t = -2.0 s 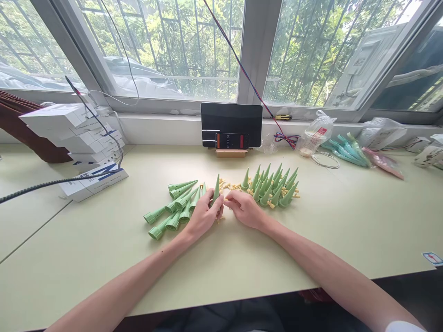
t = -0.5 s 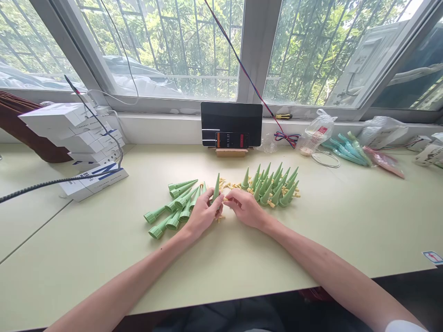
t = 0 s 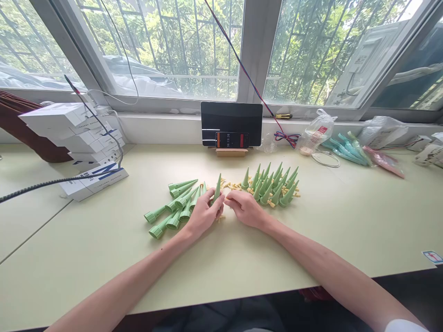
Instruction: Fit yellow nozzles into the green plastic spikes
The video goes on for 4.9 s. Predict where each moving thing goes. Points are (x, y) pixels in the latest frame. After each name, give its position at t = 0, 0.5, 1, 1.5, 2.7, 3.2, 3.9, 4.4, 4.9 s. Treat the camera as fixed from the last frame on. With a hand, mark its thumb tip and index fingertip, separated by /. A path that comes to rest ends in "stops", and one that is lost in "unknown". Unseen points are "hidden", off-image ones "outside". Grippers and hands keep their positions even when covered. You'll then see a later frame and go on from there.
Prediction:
green plastic spike: (217, 189) (218, 189) (218, 190) (218, 190) (218, 193) (218, 193) (216, 191) (221, 200) (225, 201)
right hand: (226, 200)/(231, 208) (226, 200)/(232, 209) (225, 199)/(230, 209) (225, 198)/(231, 209) (225, 197)/(236, 208) (225, 197)/(236, 208) (228, 193)/(233, 208) (231, 196)/(231, 202) (240, 195)/(236, 199)

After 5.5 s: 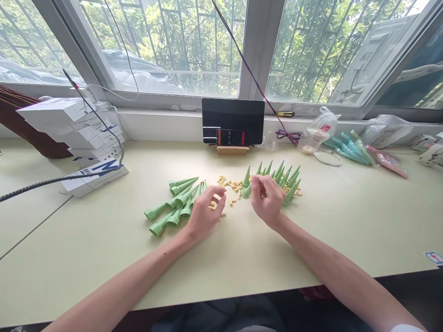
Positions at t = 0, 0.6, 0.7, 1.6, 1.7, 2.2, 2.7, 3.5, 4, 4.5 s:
green plastic spike: (205, 186) (205, 186) (205, 186) (205, 186) (205, 186) (205, 186) (205, 183) (207, 186) (212, 186) (214, 183)
left hand: (225, 197)/(227, 194) (225, 197)/(227, 196) (225, 197)/(228, 196) (225, 197)/(227, 196) (225, 197)/(227, 196) (220, 195)/(224, 195) (220, 198)/(224, 196) (219, 199)/(226, 198) (218, 199)/(225, 201) (217, 194)/(224, 193)
right hand: (256, 180)/(252, 186) (251, 181)/(250, 190) (251, 181)/(250, 191) (253, 179)/(250, 175) (252, 181)/(249, 175) (229, 202)/(224, 203) (228, 205)/(227, 210) (228, 204)/(229, 211) (228, 205)/(228, 212) (228, 204)/(226, 209)

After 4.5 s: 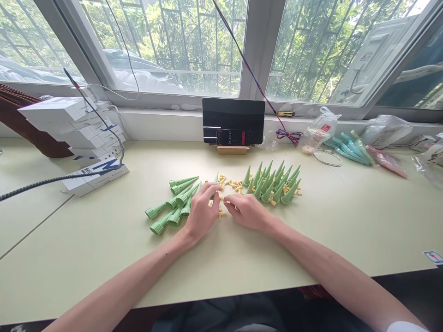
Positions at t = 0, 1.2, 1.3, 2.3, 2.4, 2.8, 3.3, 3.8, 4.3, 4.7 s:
green plastic spike: (215, 182) (226, 188) (227, 188) (232, 195) (232, 195) (233, 194) (213, 174) (214, 173) (220, 179) (220, 177)
left hand: (217, 193)/(224, 192) (231, 200)/(224, 183) (232, 202)/(225, 183) (231, 194)/(235, 192) (231, 194)/(236, 192) (234, 199)/(239, 194) (216, 182)/(215, 179) (216, 183)/(215, 181) (222, 187)/(220, 185) (222, 187)/(221, 185)
right hand: (228, 203)/(226, 208) (234, 191)/(225, 183) (235, 190)/(228, 180) (237, 188)/(231, 181) (238, 187)/(231, 181) (238, 188)/(230, 181) (230, 196)/(223, 192) (221, 215)/(221, 213) (221, 216)/(217, 213) (219, 220)/(220, 214)

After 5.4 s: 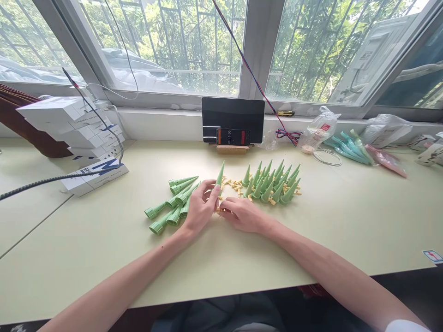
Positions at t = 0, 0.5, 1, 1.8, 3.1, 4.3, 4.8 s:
small yellow nozzle: (219, 208) (227, 194) stops
left hand: (222, 187)/(220, 185) (226, 190)/(227, 190) (228, 192)/(230, 193) (228, 191)/(227, 196) (225, 189)/(230, 191) (228, 190)/(227, 192) (227, 192)/(225, 192)
right hand: (221, 213)/(223, 215) (230, 196)/(227, 200) (231, 194)/(227, 195) (233, 193)/(229, 194) (232, 194)/(228, 196) stops

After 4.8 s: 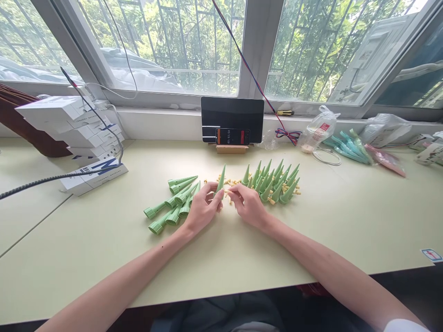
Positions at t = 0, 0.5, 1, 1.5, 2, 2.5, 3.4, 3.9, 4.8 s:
small yellow nozzle: (226, 192) (227, 192) (226, 191) (224, 193) (224, 193) (225, 194) (225, 193) (225, 196) (222, 200)
right hand: (230, 193)/(229, 197) (230, 192)/(231, 201) (229, 192)/(232, 202) (228, 194)/(230, 204) (227, 194)/(230, 204) (227, 195)/(230, 204) (227, 195)/(230, 204) (225, 196)/(228, 206) (223, 200)/(225, 198)

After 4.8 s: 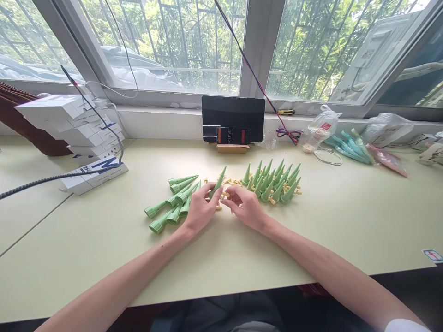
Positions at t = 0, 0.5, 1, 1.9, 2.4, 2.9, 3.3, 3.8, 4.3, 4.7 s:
green plastic spike: (219, 183) (221, 183) (223, 184) (225, 187) (224, 189) (223, 190) (222, 192) (222, 192) (221, 192) (220, 189)
left hand: (225, 188)/(226, 190) (226, 190)/(227, 192) (227, 192)/(228, 193) (232, 202)/(233, 186) (231, 202)/(232, 189) (230, 203)/(231, 192) (229, 203)/(229, 197) (228, 204)/(228, 197) stops
right hand: (223, 200)/(225, 197) (225, 198)/(226, 203) (228, 195)/(232, 207) (231, 193)/(235, 205) (229, 195)/(233, 207) (228, 197)/(235, 208) (227, 196)/(228, 209) (226, 194)/(228, 210) (225, 194)/(227, 209) (224, 198)/(224, 197)

